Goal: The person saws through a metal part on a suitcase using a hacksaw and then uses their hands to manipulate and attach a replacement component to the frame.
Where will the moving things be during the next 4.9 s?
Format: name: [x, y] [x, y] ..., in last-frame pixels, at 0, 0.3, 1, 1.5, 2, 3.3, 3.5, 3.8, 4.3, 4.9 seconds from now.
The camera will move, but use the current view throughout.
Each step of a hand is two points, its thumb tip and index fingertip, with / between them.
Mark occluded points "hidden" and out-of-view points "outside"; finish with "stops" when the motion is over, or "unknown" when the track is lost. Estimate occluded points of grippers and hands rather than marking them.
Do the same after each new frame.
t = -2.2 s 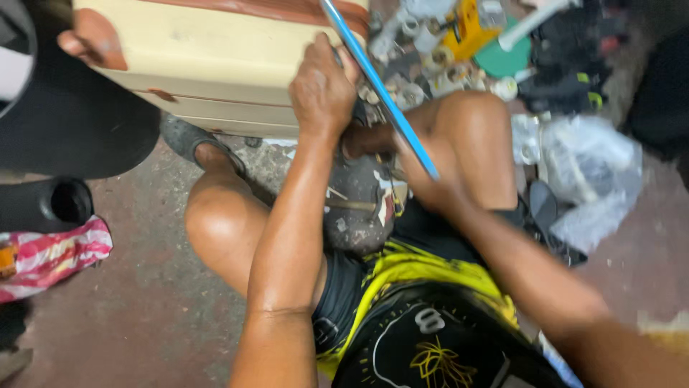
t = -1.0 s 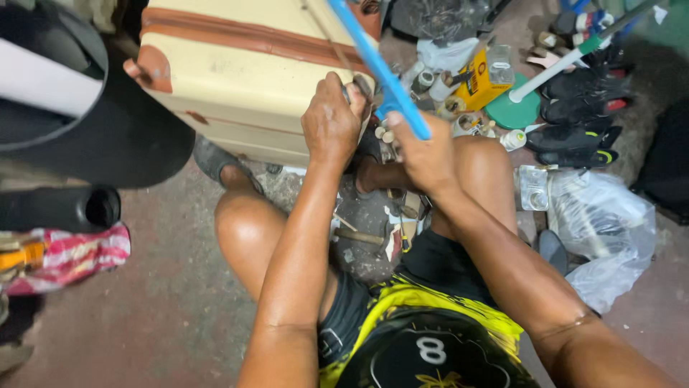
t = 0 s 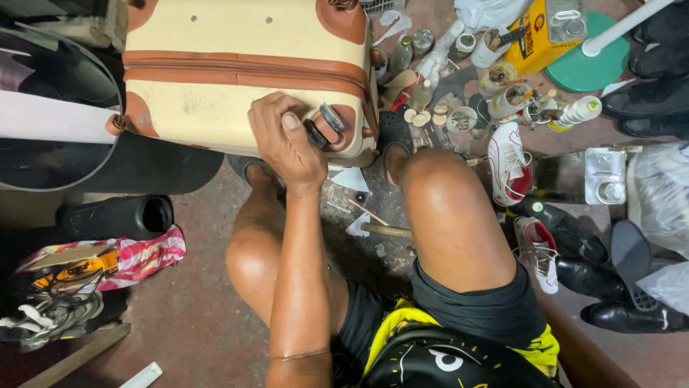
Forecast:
double caster wheel: [325, 125] [323, 125] [317, 134] [308, 125] [309, 133] [317, 128] [308, 137] [310, 137] [309, 142] [314, 142]
left hand: [293, 109]/[300, 103] [289, 96]/[309, 85] [276, 93]/[292, 99] [269, 131]/[294, 95] [279, 132]/[297, 108] [271, 123]/[304, 106] [270, 137]/[300, 113] [279, 143]/[300, 115] [277, 139]/[291, 123] [274, 121]/[307, 119]
right hand: [513, 221]/[517, 220] [485, 174]/[496, 159] [325, 161]/[324, 124] [322, 164]/[322, 112] [318, 158]/[318, 117] [326, 161]/[331, 113] [321, 166]/[327, 116] [319, 165]/[321, 118] [318, 168]/[319, 130] [323, 171]/[325, 124]

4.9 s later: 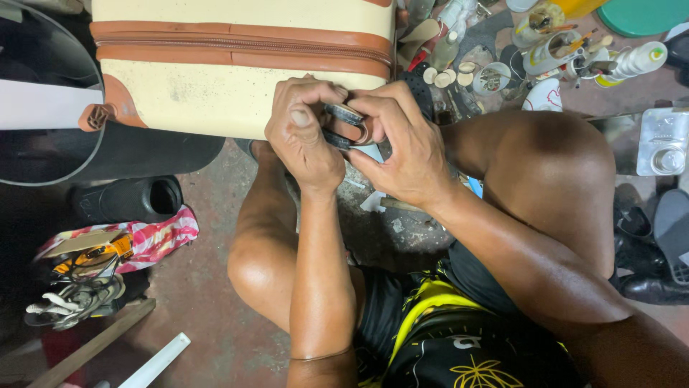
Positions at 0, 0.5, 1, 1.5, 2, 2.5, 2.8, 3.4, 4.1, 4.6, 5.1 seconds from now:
double caster wheel: [342, 125] [349, 119] [337, 119] [342, 122] [338, 117] [346, 125] [345, 116] [352, 118] [343, 112] [347, 120] [338, 99]
cream suitcase with brown trim: [242, 58] [242, 58] [242, 58] [242, 58] [233, 52] [226, 75] [216, 72] [222, 61] [232, 48] stops
left hand: [295, 107]/[333, 95] [299, 96]/[340, 94] [296, 129]/[324, 85] [306, 119]/[325, 94] [286, 82]/[316, 83] [309, 76]/[331, 91] [303, 76]/[327, 79] [310, 57]/[339, 79] [297, 122]/[337, 69] [302, 93]/[341, 46] [289, 79]/[314, 69]
right hand: [350, 154]/[355, 100] [356, 144]/[359, 96] [344, 150]/[347, 93] [343, 154]/[347, 101] [356, 114]/[370, 112] [359, 100]/[366, 117] [356, 148]/[364, 97] [354, 141]/[356, 102] [350, 144]/[355, 91] [343, 145]/[359, 101] [339, 101]/[366, 114]

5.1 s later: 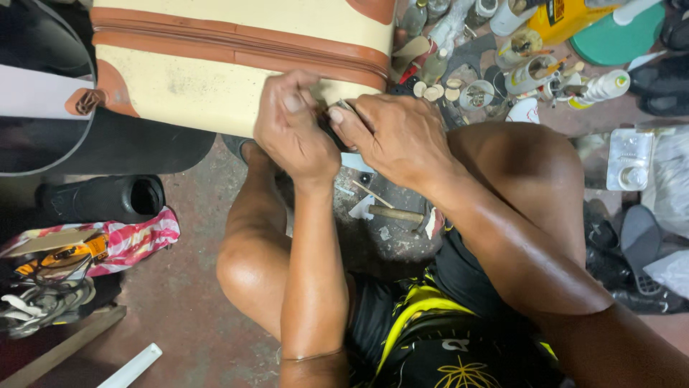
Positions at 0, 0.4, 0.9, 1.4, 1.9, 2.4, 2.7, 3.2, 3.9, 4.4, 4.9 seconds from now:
double caster wheel: [338, 116] [338, 116] [346, 136] [346, 136] [345, 136] [343, 144] [346, 147] [345, 143] [350, 125] [356, 132] [356, 125]
cream suitcase with brown trim: [242, 56] [237, 68] [249, 67] [252, 74] [252, 74] [252, 74] [252, 74] [252, 74] [247, 86] [247, 93] [254, 107]
left hand: [295, 96]/[317, 88] [316, 93]/[327, 104] [297, 97]/[328, 94] [309, 91]/[333, 96] [298, 92]/[327, 98] [309, 141]/[332, 118] [308, 126]/[333, 115] [310, 101]/[328, 108] [321, 99]/[328, 114] [304, 106]/[326, 111] [312, 101]/[328, 106]
right hand: [339, 119]/[362, 132] [345, 118]/[360, 133] [349, 166]/[356, 109] [346, 163]/[353, 110] [349, 158]/[351, 110] [342, 170]/[348, 126] [345, 174]/[350, 125] [357, 154]/[367, 142] [352, 115]/[370, 137] [377, 118]/[364, 109] [359, 128]/[357, 107]

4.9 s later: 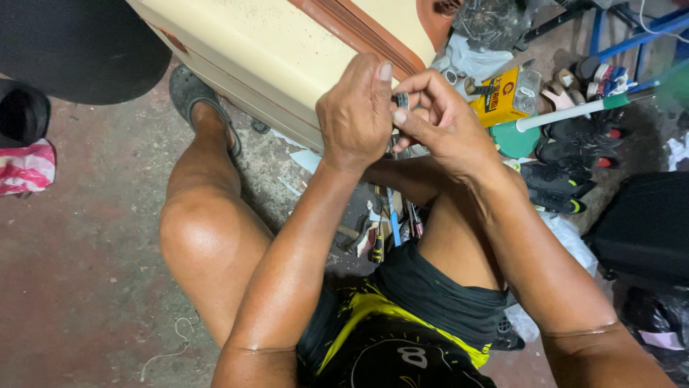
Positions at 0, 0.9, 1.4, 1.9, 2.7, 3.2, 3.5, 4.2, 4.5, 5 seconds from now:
double caster wheel: [397, 110] [395, 117] [397, 116] [393, 112] [386, 115] [378, 113] [384, 116] stops
cream suitcase with brown trim: [291, 54] [285, 56] [295, 53] [290, 50] [288, 56] [292, 24] [294, 25] [282, 29] [281, 39] [280, 52]
left hand: [383, 65]/[380, 81] [379, 67]/[378, 83] [386, 68]/[379, 83] [378, 62]/[371, 84] [377, 64]/[371, 87] [372, 56]/[366, 86] [373, 61]/[368, 90] [376, 64]/[366, 92] [379, 65]/[371, 93] [375, 64]/[368, 88]
right hand: [394, 115]/[395, 97] [415, 104]/[399, 106] [398, 106]/[412, 102] [403, 95]/[391, 95] [402, 102]/[396, 101] [367, 146]/[383, 119] [399, 116]/[394, 111] [407, 98]/[384, 101] [402, 105]/[389, 104] [394, 100]/[395, 104]

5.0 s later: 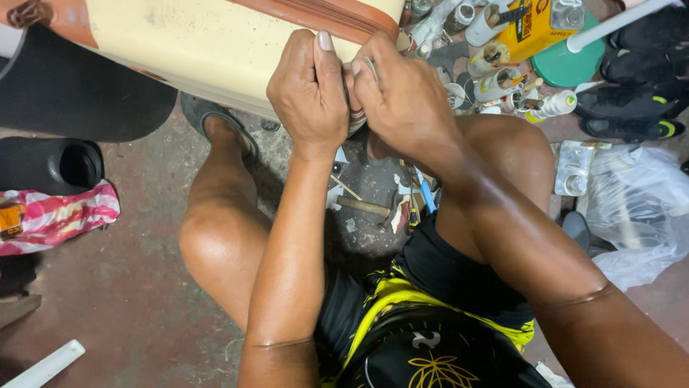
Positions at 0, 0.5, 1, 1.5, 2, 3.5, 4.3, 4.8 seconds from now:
blue hacksaw: [425, 192] [425, 192] [425, 192] [413, 195] [405, 197] [479, 137] [411, 125] [406, 131]
double caster wheel: [353, 86] [354, 84] [352, 83] [344, 94] [279, 117] [343, 86] [347, 84] [352, 77]
cream suitcase with brown trim: [231, 45] [233, 34] [228, 15] [262, 8] [333, 63] [225, 11] [214, 35] [214, 30]
left hand: [320, 32]/[324, 59] [315, 33]/[323, 65] [313, 32]/[323, 62] [292, 54]/[308, 79] [226, 64]/[246, 80] [298, 48]/[311, 66] [306, 45]/[311, 68] [319, 43]/[317, 65]
right hand: [360, 63]/[365, 67] [369, 61]/[351, 64] [371, 56]/[355, 48] [476, 184]/[476, 182] [433, 248]/[442, 237] [513, 260]/[503, 261] [460, 252]/[449, 248] [458, 265]/[462, 277]

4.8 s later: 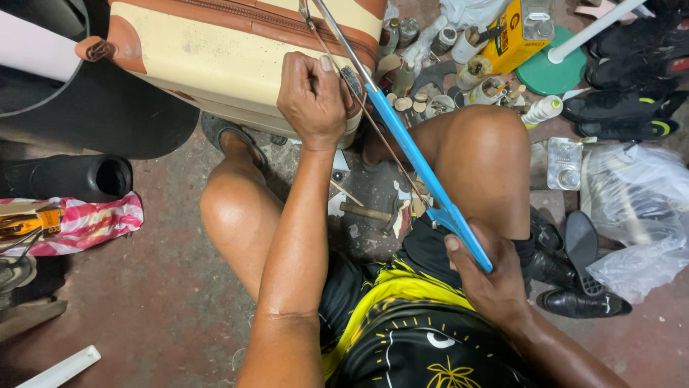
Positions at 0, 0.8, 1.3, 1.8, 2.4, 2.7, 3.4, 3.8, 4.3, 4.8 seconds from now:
blue hacksaw: [401, 138] [404, 140] [347, 59] [392, 139] [360, 52] [411, 136] [377, 84] [365, 66] [380, 83] [412, 112]
double caster wheel: [348, 86] [349, 91] [341, 90] [346, 93] [357, 80] [353, 77] [348, 74] [352, 77] [361, 83] [368, 72]
cream suitcase with brown trim: [242, 56] [239, 64] [233, 79] [237, 74] [255, 69] [239, 61] [245, 65] [244, 73] [249, 67] [243, 68]
left hand: [320, 61]/[320, 80] [332, 73]/[328, 84] [346, 91]/[328, 91] [344, 79]/[327, 80] [354, 77]/[337, 77] [348, 72]/[332, 71] [346, 64]/[329, 65] [354, 78]/[337, 76] [358, 74]/[341, 73] [360, 65]/[344, 57]
right hand: [454, 247]/[460, 260] [437, 215]/[437, 225] [388, 146]/[393, 158] [411, 199]/[410, 195] [396, 140]/[398, 151] [431, 192]/[432, 200] [418, 170]/[417, 177] [396, 134]/[403, 144] [411, 153]/[415, 166] [443, 202]/[442, 212]

